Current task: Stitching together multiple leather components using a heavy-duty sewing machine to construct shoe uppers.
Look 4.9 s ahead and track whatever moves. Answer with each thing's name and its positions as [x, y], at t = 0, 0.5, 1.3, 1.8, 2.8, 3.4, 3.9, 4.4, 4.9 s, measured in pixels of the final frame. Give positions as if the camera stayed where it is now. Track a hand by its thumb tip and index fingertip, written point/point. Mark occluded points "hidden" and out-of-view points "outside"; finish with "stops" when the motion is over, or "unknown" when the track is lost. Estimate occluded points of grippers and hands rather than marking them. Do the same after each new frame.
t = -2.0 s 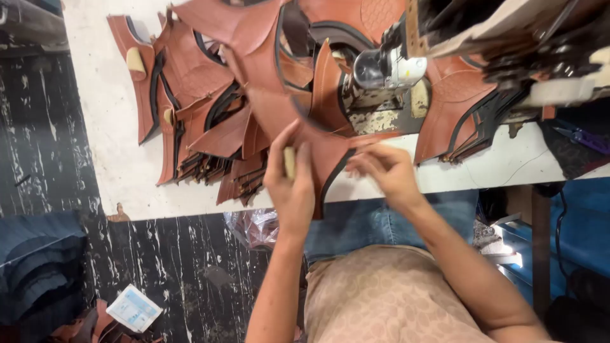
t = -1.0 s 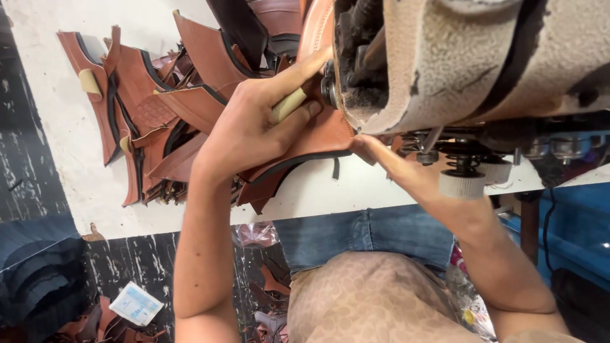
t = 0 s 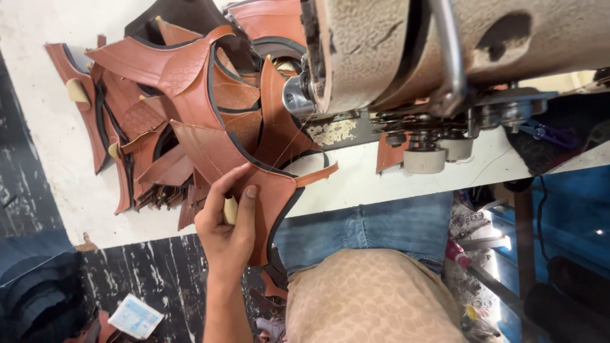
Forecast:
brown leather shoe upper with yellow tab: [208, 138] [207, 133] [202, 155] [221, 146] [309, 108] [304, 112] [299, 110] stops
left hand: [252, 187]/[245, 169] [246, 187]/[239, 167] [229, 211]/[222, 195] [287, 194]/[277, 175] [300, 127]/[314, 66] [293, 126]/[293, 92] [291, 129]/[291, 98] [300, 132]/[275, 91] [280, 130]/[257, 112]
right hand: [389, 134]/[368, 128] [392, 143]/[375, 135] [389, 145]/[369, 112] [358, 140]/[355, 139] [429, 140]/[405, 130] [364, 146]/[359, 134] [377, 149]/[366, 125] [376, 136]/[363, 118] [363, 152]/[354, 122]

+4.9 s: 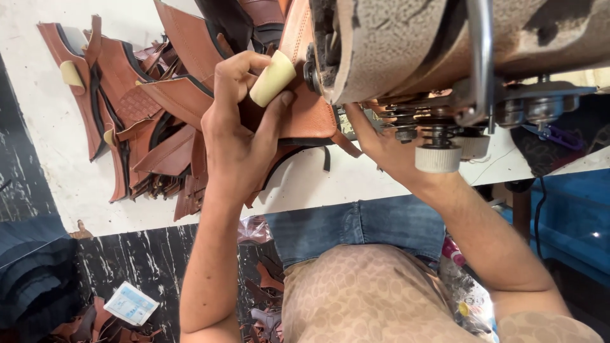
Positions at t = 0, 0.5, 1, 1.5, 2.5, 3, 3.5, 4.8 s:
brown leather shoe upper with yellow tab: [300, 76] [297, 73] [295, 68] [298, 63] [287, 54] [268, 54] [230, 103] [286, 129]
left hand: [284, 91]/[262, 67] [279, 88]/[266, 63] [277, 77]/[267, 45] [283, 63]/[267, 30] [271, 56]/[256, 11] [266, 85]/[248, 59] [300, 142]/[289, 124] [294, 141]/[258, 98]
right hand: [365, 129]/[358, 94] [373, 108]/[365, 80] [382, 99]/[364, 71] [397, 110]/[396, 91] [343, 143]/[344, 128] [388, 124]/[401, 124] [361, 130]/[362, 125] [362, 124]/[341, 112]

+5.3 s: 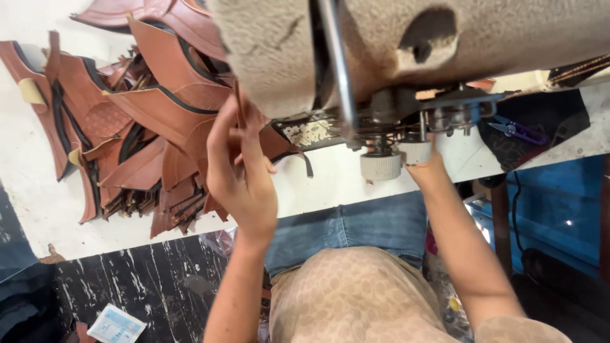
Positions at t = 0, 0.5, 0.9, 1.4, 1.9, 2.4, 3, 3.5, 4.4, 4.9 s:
brown leather shoe upper with yellow tab: [242, 100] [256, 73] [256, 73] [256, 73] [256, 73] hidden hidden hidden hidden hidden
brown leather shoe upper with yellow tab: hidden [301, 173] [301, 176] [307, 155] [281, 130] [280, 123] [277, 120] [254, 86] [248, 120] [236, 85]
left hand: [264, 137]/[244, 105] [303, 165]/[242, 139] [293, 163]/[258, 133] [291, 142]/[274, 106] [304, 154]/[289, 161] [287, 159]/[273, 149] [265, 117]/[259, 99] [258, 71]/[255, 56] [277, 143]/[268, 138] [302, 179]/[253, 151]
right hand: [418, 107]/[392, 94] [323, 173]/[321, 126] [321, 157]/[323, 141] [384, 118]/[342, 115] [351, 130]/[322, 112] [352, 129]/[323, 116] [313, 124]/[312, 94] [340, 149]/[313, 139] [380, 123]/[324, 127] [332, 139]/[309, 112]

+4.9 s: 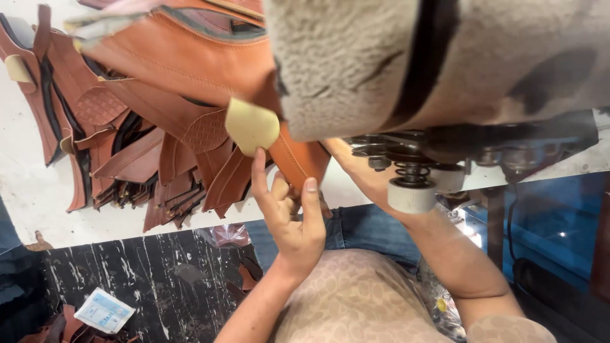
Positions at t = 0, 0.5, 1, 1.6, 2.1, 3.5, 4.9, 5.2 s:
brown leather shoe upper with yellow tab: [243, 76] [253, 145] [275, 72] [275, 72] hidden hidden hidden hidden
brown leather shoe upper with yellow tab: hidden hidden [315, 173] [301, 138] [298, 116] [234, 103] [277, 6] [271, 7]
left hand: [313, 184]/[259, 151] [267, 139]/[246, 107] [308, 169]/[269, 140] [321, 143]/[304, 132] [277, 160]/[274, 146] [271, 140]/[265, 132] [282, 107]/[254, 48] [285, 139]/[265, 102]
right hand: [346, 139]/[323, 108] [356, 150]/[350, 123] [348, 164]/[351, 145] [353, 134]/[342, 103] [370, 117]/[347, 99] [359, 128]/[362, 119] [411, 125]/[412, 98] [395, 145]/[402, 117]

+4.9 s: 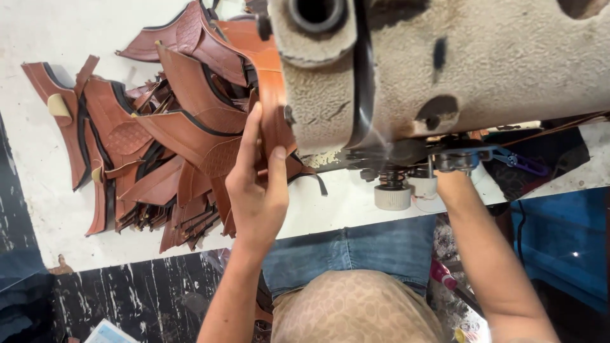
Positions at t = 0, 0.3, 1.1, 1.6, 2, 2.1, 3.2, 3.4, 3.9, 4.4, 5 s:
brown leather shoe upper with yellow tab: hidden [379, 201] [310, 184] [297, 157] [282, 134] [280, 134] [248, 134] [260, 146] [246, 125] [253, 90] [282, 71]
left hand: [281, 150]/[257, 106] [284, 176]/[266, 147] [289, 161]/[286, 139] [297, 200]/[296, 182] [280, 148]/[274, 136] [275, 140]/[272, 123] [270, 158]/[262, 156] [286, 166]/[275, 167] [323, 210]/[275, 180] [291, 178]/[256, 140] [296, 171]/[276, 136]
right hand: [399, 158]/[398, 134] [386, 177]/[389, 152] [363, 154]/[326, 144] [368, 144]/[327, 136] [331, 156]/[317, 153] [325, 159]/[326, 143] [363, 153]/[356, 136] [344, 165]/[338, 144] [338, 170]/[320, 145] [367, 154]/[344, 146] [368, 171]/[362, 156]

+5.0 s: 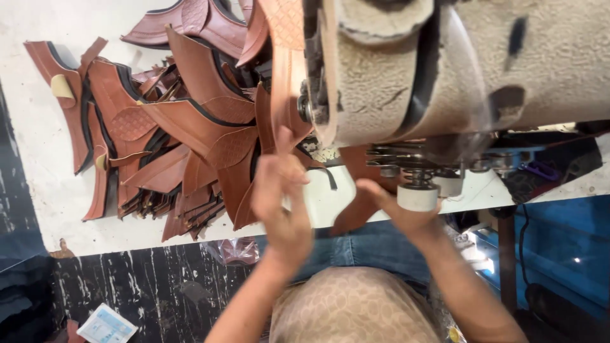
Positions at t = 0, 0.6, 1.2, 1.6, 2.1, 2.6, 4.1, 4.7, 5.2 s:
brown leather shoe upper with yellow tab: [362, 186] [320, 174] [310, 149] [294, 131] [272, 101] [254, 108] [286, 156] [282, 76] [282, 76]
left hand: [299, 167]/[279, 130] [301, 158]/[296, 130] [298, 181]/[291, 174] [284, 132]/[273, 117] [277, 90]/[267, 70] [276, 145]/[271, 139] [293, 161]/[263, 118] [319, 188]/[282, 157] [300, 152]/[287, 118]
right hand: [374, 168]/[369, 153] [380, 139]/[341, 125] [376, 135]/[344, 123] [366, 130]/[335, 116] [359, 159]/[328, 154] [386, 143]/[379, 136] [404, 162]/[401, 150] [347, 183]/[347, 164] [364, 149]/[340, 122]

